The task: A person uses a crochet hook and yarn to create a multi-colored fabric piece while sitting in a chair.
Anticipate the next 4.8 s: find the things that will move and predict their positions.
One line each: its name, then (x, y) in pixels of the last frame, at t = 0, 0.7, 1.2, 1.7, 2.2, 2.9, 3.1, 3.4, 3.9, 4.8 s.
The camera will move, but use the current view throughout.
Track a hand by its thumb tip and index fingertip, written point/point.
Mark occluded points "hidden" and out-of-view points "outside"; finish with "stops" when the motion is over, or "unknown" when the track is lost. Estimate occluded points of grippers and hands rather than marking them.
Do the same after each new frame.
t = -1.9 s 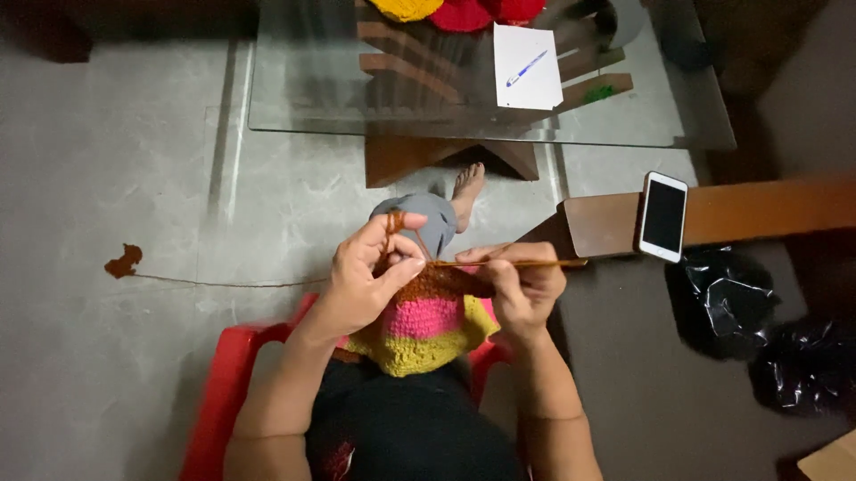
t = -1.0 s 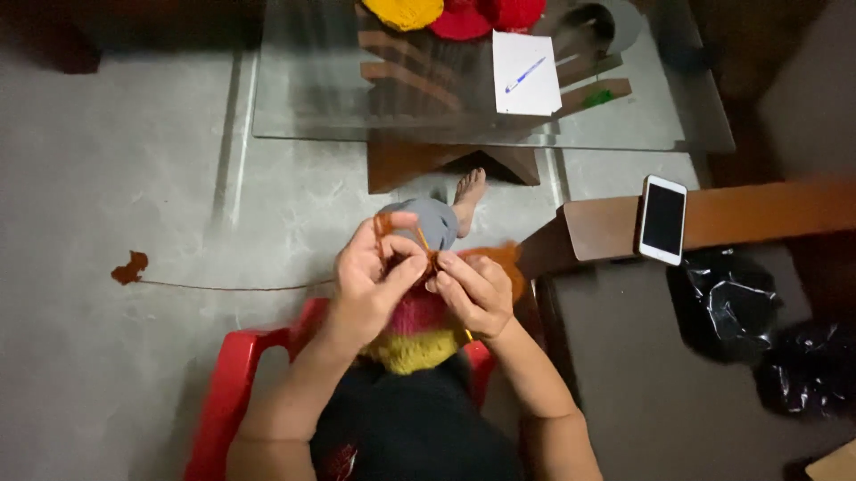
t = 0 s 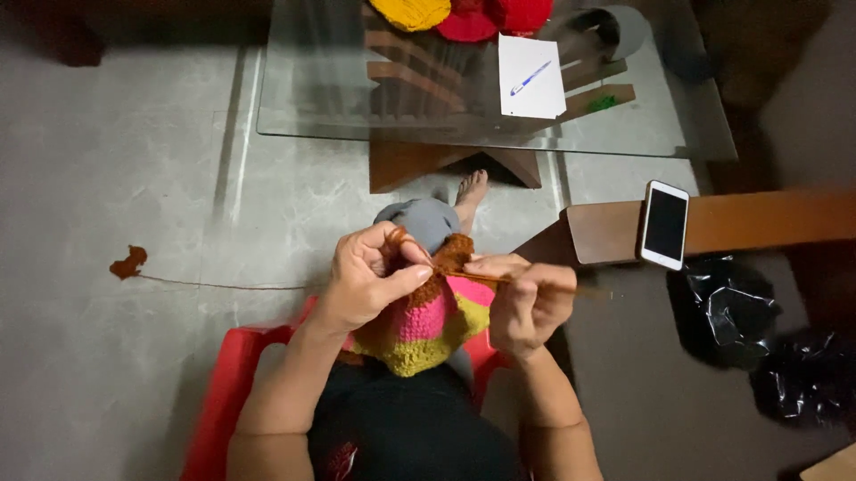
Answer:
golden crochet hook: (515, 282) (530, 249) (519, 240) (481, 260) (491, 264) (474, 272) (466, 274) (486, 261) (517, 259) (469, 254)
left hand: (432, 272)/(421, 254) (403, 228)/(401, 209) (440, 296)/(397, 168) (460, 274)/(394, 185) (456, 273)/(389, 184) (447, 272)/(367, 188) (455, 279)/(384, 189) (452, 292)/(397, 188) (446, 289)/(412, 189) (442, 261)/(379, 185)
right hand: (533, 289)/(511, 295) (534, 239)/(527, 248) (525, 231)/(523, 237) (461, 259)/(469, 253) (475, 262)/(482, 258) (450, 268)/(455, 264) (455, 270)/(457, 273) (481, 257)/(480, 253) (532, 252)/(526, 258) (453, 261)/(456, 255)

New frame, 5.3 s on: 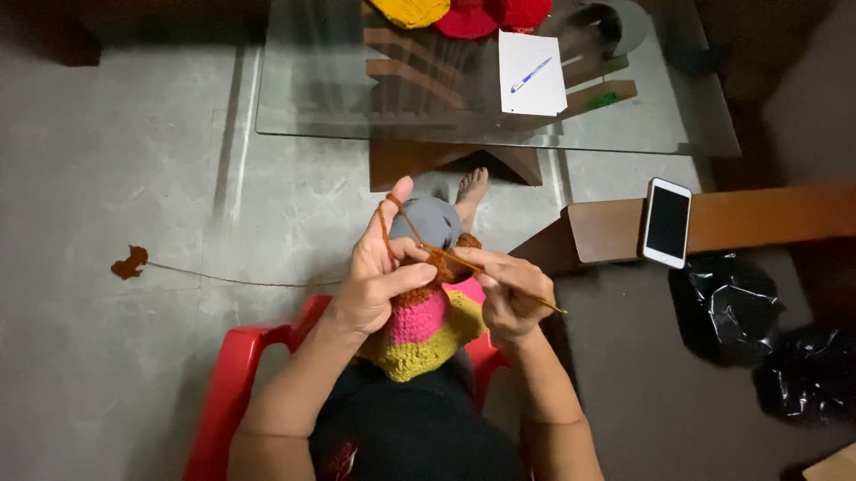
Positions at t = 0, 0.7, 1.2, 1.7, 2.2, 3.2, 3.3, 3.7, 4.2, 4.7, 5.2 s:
golden crochet hook: (492, 278) (483, 256) (478, 276) (502, 241) (507, 245) (458, 284) (458, 282) (483, 300) (504, 257) (518, 251) (524, 248)
left hand: (437, 274)/(406, 186) (453, 283)/(419, 191) (447, 284)/(420, 200) (438, 278)/(425, 211) (439, 278)/(429, 217) (436, 276)/(413, 207) (441, 279)/(414, 201) (432, 278)/(420, 212) (441, 279)/(433, 231) (424, 260)/(423, 251) (423, 313)/(415, 194)
right hand: (480, 275)/(478, 269) (484, 252)/(487, 257) (469, 255)/(474, 266) (511, 231)/(504, 233) (524, 229)/(516, 233) (438, 285)/(442, 282) (441, 288)/(444, 281) (461, 293)/(459, 284) (512, 254)/(499, 257) (513, 245)/(514, 251) (518, 239)/(519, 247)

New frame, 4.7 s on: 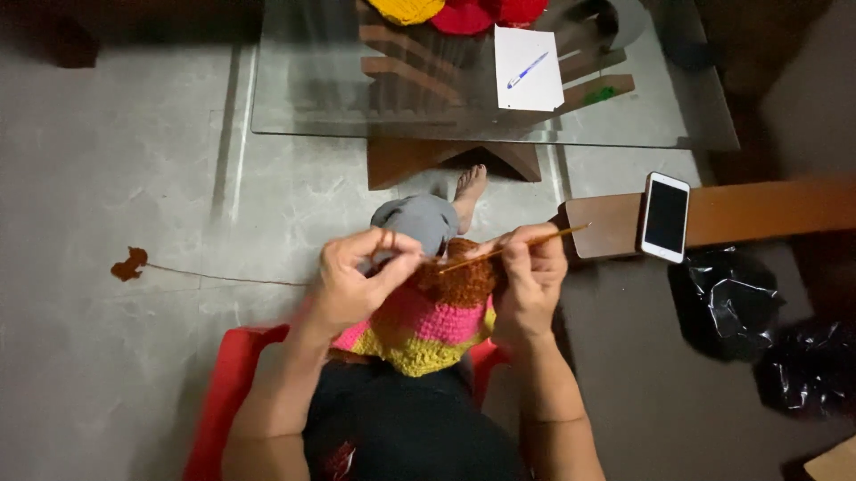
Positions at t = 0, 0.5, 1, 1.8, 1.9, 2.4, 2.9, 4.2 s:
golden crochet hook: (514, 249) (520, 245) (497, 256) (516, 265) (522, 270) (476, 270) (487, 280) (519, 259)
left hand: (420, 259)/(419, 249) (417, 311)/(409, 192) (444, 264)/(365, 176) (436, 275)/(383, 183) (439, 280)/(388, 183) (452, 287)/(403, 198) (447, 281)/(414, 187) (430, 267)/(430, 238)
right hand: (509, 242)/(510, 248) (514, 236)/(515, 244) (479, 247)/(491, 252) (518, 262)/(513, 262) (526, 265)/(517, 269) (466, 272)/(457, 264) (471, 285)/(466, 273) (518, 255)/(516, 253)

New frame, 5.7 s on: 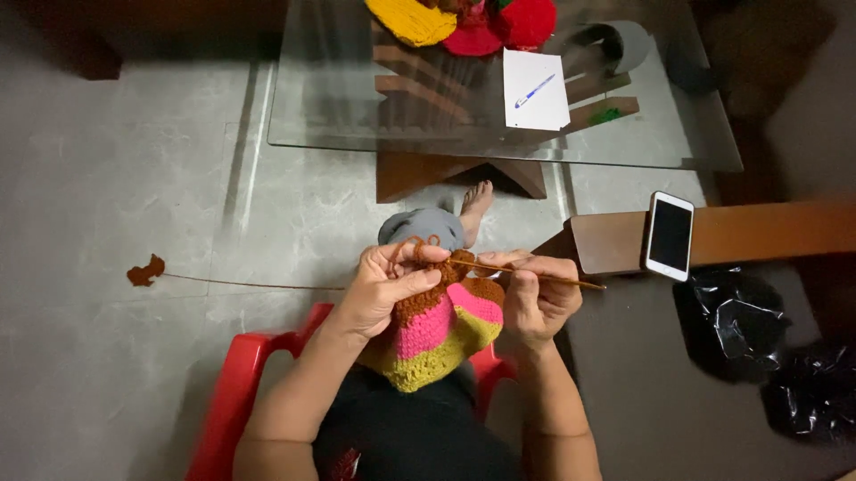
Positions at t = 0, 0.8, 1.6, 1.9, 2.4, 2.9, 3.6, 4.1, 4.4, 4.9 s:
golden crochet hook: (527, 274) (513, 277) (501, 266) (508, 267) (506, 263) (485, 248) (461, 330) (500, 357) (495, 367) (488, 397)
brown, pink and yellow crochet piece: (428, 325) (426, 324) (427, 321) (418, 318) (433, 320) (442, 303) (442, 328) (444, 354) (430, 366) (426, 381)
left hand: (439, 277)/(441, 253) (436, 273)/(437, 246) (428, 259)/(364, 186) (396, 237)/(399, 240) (470, 297)/(384, 190) (461, 271)/(398, 189) (432, 342)/(421, 246) (427, 353)/(449, 278) (416, 346)/(436, 275) (408, 358)/(431, 288)
right hand: (522, 270)/(521, 268) (502, 272)/(500, 269) (507, 266)/(494, 257) (520, 265)/(501, 259) (516, 263)/(501, 257) (485, 246)/(481, 241) (453, 331)/(449, 321) (520, 350)/(498, 347) (510, 370)/(492, 359) (492, 407)/(480, 391)

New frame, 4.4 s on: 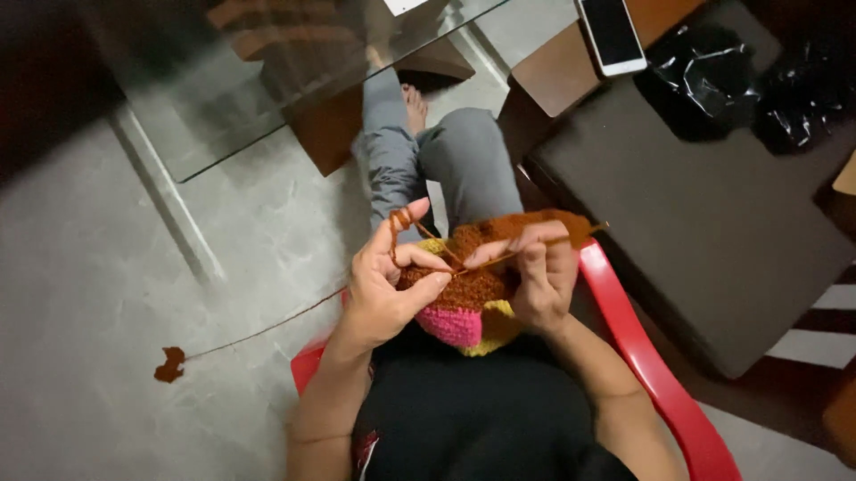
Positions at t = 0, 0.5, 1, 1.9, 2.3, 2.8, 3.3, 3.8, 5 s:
golden crochet hook: (530, 250) (539, 280) (478, 293) (505, 255) (527, 243) (487, 276) (544, 268) (505, 251) (506, 272)
brown, pink and yellow crochet piece: (471, 286) (476, 301) (490, 297) (490, 279) (487, 278) (487, 281) (476, 280) stops
left hand: (447, 278)/(424, 202) (447, 292)/(427, 217) (456, 299)/(410, 205) (463, 271)/(450, 221) (434, 275)/(423, 275) (463, 265)/(444, 222) (458, 272)/(435, 203) (467, 268)/(453, 218) (465, 277)/(426, 190)
right hand: (545, 243)/(522, 244) (549, 285)/(528, 279) (469, 305)/(468, 297) (524, 256)/(505, 250) (530, 232)/(514, 239) (469, 274)/(468, 264) (561, 273)/(533, 262) (503, 247)/(494, 246) (527, 292)/(482, 266)

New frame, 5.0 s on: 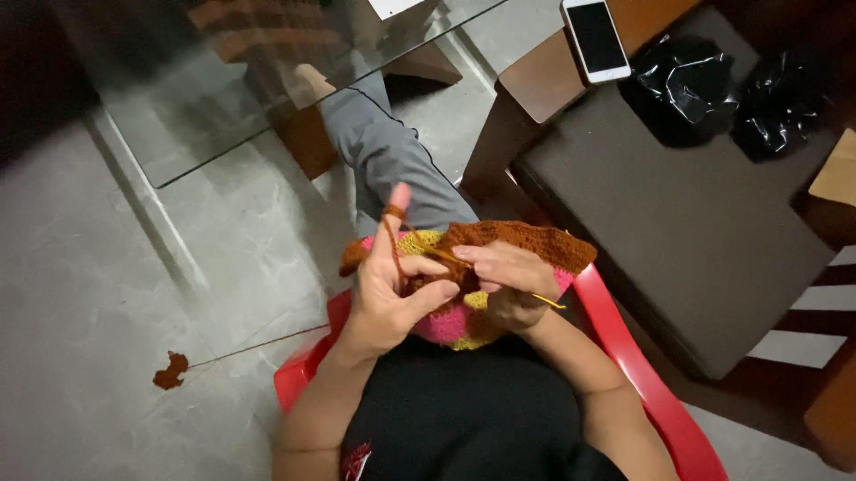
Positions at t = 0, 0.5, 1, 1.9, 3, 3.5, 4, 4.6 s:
golden crochet hook: (495, 278) (532, 274) (500, 259) (515, 241) (485, 272) (516, 249) (489, 310) (523, 303)
left hand: (454, 284)/(413, 195) (430, 300)/(432, 226) (452, 285)/(424, 207) (451, 297)/(434, 206) (452, 292)/(429, 208) (436, 286)/(426, 220) (427, 266)/(411, 229) (435, 282)/(422, 241)
right hand: (517, 299)/(471, 272) (555, 279)/(529, 271) (504, 265)/(486, 254) (535, 236)/(514, 236) (482, 288)/(471, 275) (539, 240)/(512, 244) (465, 317)/(460, 296) (535, 324)/(511, 299)

